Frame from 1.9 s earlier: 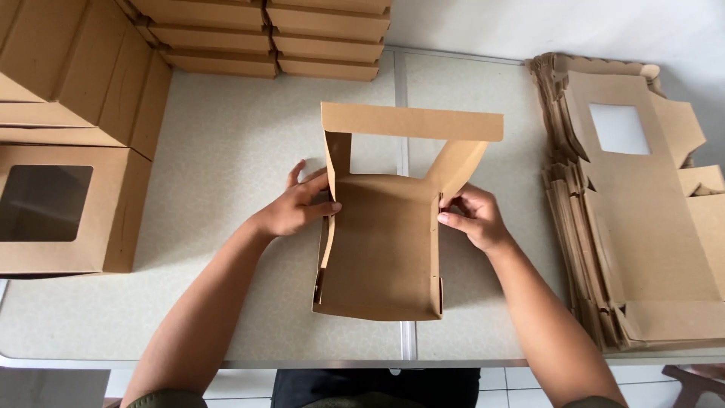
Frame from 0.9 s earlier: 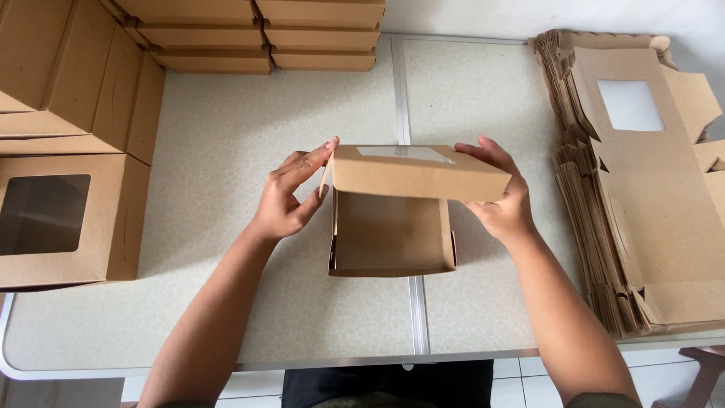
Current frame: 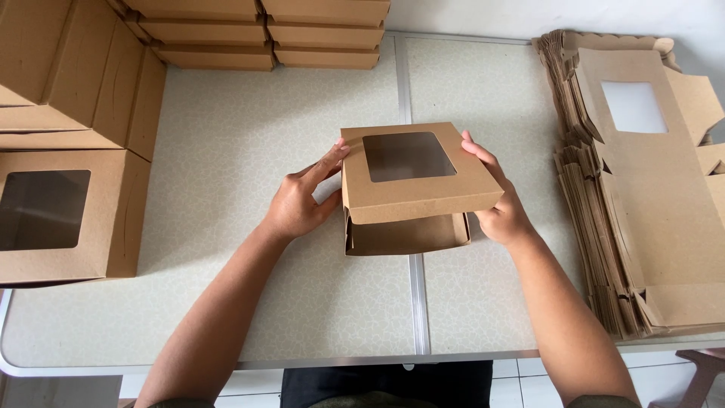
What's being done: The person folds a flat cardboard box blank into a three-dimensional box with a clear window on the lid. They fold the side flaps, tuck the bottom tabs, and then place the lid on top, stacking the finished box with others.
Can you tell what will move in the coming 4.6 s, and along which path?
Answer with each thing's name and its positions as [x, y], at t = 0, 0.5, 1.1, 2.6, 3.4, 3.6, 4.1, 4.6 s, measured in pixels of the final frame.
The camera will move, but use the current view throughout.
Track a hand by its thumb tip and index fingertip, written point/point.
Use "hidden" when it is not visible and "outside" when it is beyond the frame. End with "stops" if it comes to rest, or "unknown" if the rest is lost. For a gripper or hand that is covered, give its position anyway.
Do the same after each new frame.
brown cardboard box with window lid: [412, 184] [415, 182] [416, 182] [408, 174] [392, 163] [388, 150] [377, 142] [383, 152]
left hand: [338, 192]/[349, 146] [343, 198]/[350, 149] [356, 199]/[354, 153] [367, 247]/[374, 176] [360, 228]/[363, 165] [341, 201]/[350, 156] [334, 172]/[324, 138] [319, 169]/[315, 135]
right hand: [467, 189]/[466, 145] [466, 193]/[464, 144] [466, 188]/[463, 144] [437, 230]/[456, 164] [436, 225]/[429, 185] [430, 222]/[423, 184] [423, 204]/[435, 147] [413, 206]/[412, 183]

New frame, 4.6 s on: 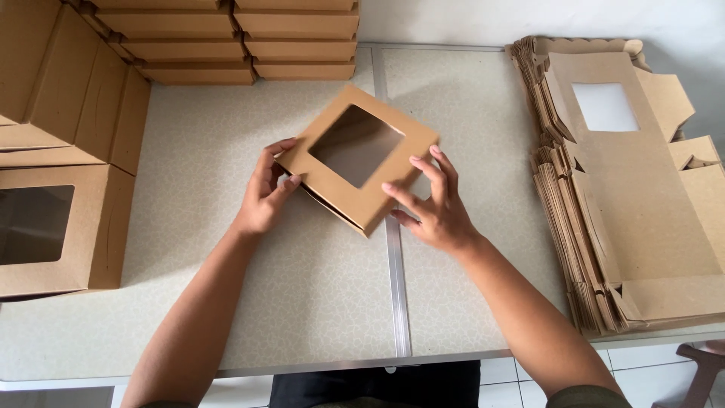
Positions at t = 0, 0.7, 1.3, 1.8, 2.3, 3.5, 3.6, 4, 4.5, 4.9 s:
brown cardboard box with window lid: [358, 158] [383, 188] [373, 187] [345, 172] [262, 185] outside outside outside stops
left hand: [296, 176]/[292, 144] [334, 215]/[319, 159] [345, 226]/[323, 183] [328, 191]/[331, 172] [270, 176]/[278, 146] [323, 178]/[305, 144] [323, 178]/[305, 144] [324, 179]/[304, 141] [329, 180]/[310, 141] [329, 180]/[312, 142]
right hand: [391, 209]/[385, 186] [400, 219]/[474, 169] [394, 223]/[438, 186] [377, 214]/[380, 189] [297, 242]/[293, 221] [30, 245]/outside [41, 238]/[8, 233] [86, 269]/outside [98, 288]/[79, 269] [95, 279]/[80, 266]

